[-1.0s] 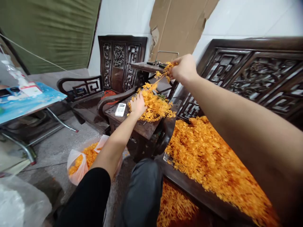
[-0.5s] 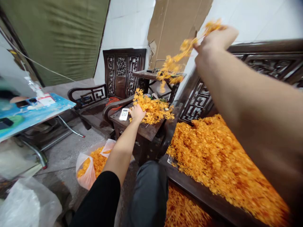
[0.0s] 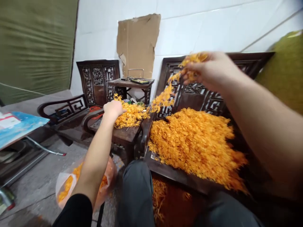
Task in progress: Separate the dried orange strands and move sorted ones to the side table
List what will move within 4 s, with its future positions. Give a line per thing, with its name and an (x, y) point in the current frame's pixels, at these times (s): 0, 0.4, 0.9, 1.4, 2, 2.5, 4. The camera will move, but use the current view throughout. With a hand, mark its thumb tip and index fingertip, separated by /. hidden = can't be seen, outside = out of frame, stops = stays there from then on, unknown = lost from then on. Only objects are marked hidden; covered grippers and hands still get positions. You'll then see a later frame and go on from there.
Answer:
branched orange sprig: (168, 90) (180, 165) (184, 164) (179, 160) (182, 162) (182, 163) (182, 169)
left hand: (136, 106)/(124, 106) (198, 138)/(193, 136) (192, 150)/(187, 151) (187, 146)/(180, 151) (192, 153)/(188, 159) (191, 157)/(186, 159) (192, 158)/(185, 155)
right hand: (185, 68)/(185, 64) (198, 135)/(195, 124) (195, 148)/(193, 141) (215, 146)/(206, 151) (203, 146)/(195, 151) (197, 151)/(190, 146) (191, 151)/(188, 154)

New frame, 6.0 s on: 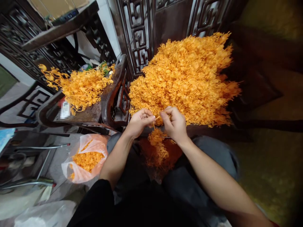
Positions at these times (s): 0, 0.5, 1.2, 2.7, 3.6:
branched orange sprig: (156, 132) (145, 126) (150, 135) (152, 117) (147, 115)
left hand: (159, 115)/(153, 114) (138, 107)/(135, 107) (134, 107)/(130, 109) (146, 102)/(144, 109) (145, 103)/(139, 107)
right hand: (160, 113)/(161, 117) (184, 101)/(183, 103) (200, 94)/(197, 101) (182, 135)/(190, 133) (169, 135)/(170, 134)

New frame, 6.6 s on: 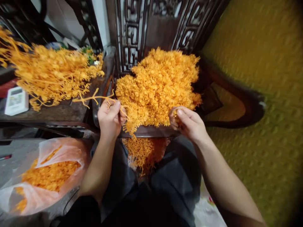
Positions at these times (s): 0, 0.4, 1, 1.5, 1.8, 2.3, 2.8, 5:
branched orange sprig: (125, 115) (123, 112) (126, 111) (142, 115) (147, 117) (155, 123) (156, 120) (128, 111)
small bunch of orange strands: (176, 113) (180, 47) hidden hidden hidden hidden hidden hidden
left hand: (120, 100)/(117, 104) (121, 100)/(116, 105) (119, 99)/(120, 104) (144, 119)/(126, 110) (149, 126)/(136, 113) (161, 134)/(150, 115) (159, 131)/(145, 116) (145, 114)/(123, 114)
right hand: (179, 108)/(173, 115) (179, 48)/(177, 42) unknown

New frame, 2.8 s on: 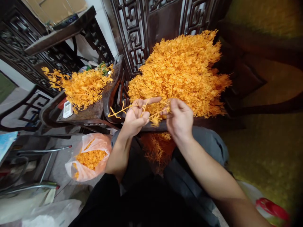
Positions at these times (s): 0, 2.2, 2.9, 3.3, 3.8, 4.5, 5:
branched orange sprig: (149, 111) (123, 106) (128, 112) (174, 124) (169, 121) (164, 126) (152, 125)
left hand: (148, 120)/(137, 109) (134, 107)/(122, 110) (134, 114)/(125, 118) (161, 133)/(175, 122) (164, 122)/(162, 112) (165, 119)/(168, 119) (155, 121)/(156, 124)
right hand: (179, 95)/(177, 99) (178, 20)/(183, 37) unknown

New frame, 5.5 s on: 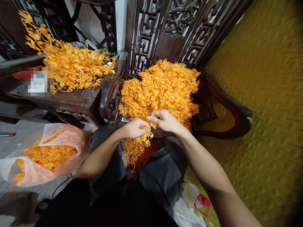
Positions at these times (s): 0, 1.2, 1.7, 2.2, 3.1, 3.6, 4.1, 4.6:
branched orange sprig: (147, 132) (143, 117) (137, 115) (146, 116) (147, 116) (152, 125) (151, 117) (141, 113)
left hand: (151, 130)/(147, 135) (145, 109)/(141, 113) (140, 106)/(135, 110) (145, 106)/(141, 109) (145, 101)/(142, 106) (152, 117)/(150, 111) (153, 115)/(151, 112) (142, 105)/(139, 103)
right hand: (152, 112)/(159, 117) (168, 108)/(162, 108) (184, 107)/(178, 116) (152, 116)/(151, 114) (143, 125)/(149, 111) (159, 115)/(159, 120) (156, 117)/(161, 110) (182, 123)/(176, 122)

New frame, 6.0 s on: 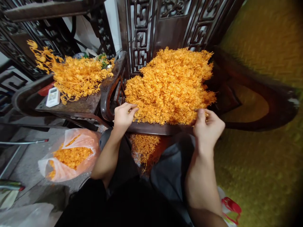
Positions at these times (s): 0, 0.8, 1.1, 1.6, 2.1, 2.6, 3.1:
branched orange sprig: (140, 115) (149, 115) (150, 117) (152, 117) (139, 125) (143, 122) (128, 111)
small bunch of orange strands: (206, 117) hidden hidden (168, 117) (162, 135) (168, 140) (176, 146)
left hand: (139, 108)/(139, 107) (146, 112)/(149, 107) (149, 113)/(151, 108) (152, 115)/(152, 107) (137, 97)/(135, 107) (137, 98)/(138, 106) (121, 92)/(125, 101)
right hand: (193, 108)/(188, 109) (168, 113)/(163, 110) (155, 117)/(152, 114) (159, 113)/(158, 115) (156, 130)/(158, 131) (152, 117)/(148, 116) (168, 141)/(167, 145)

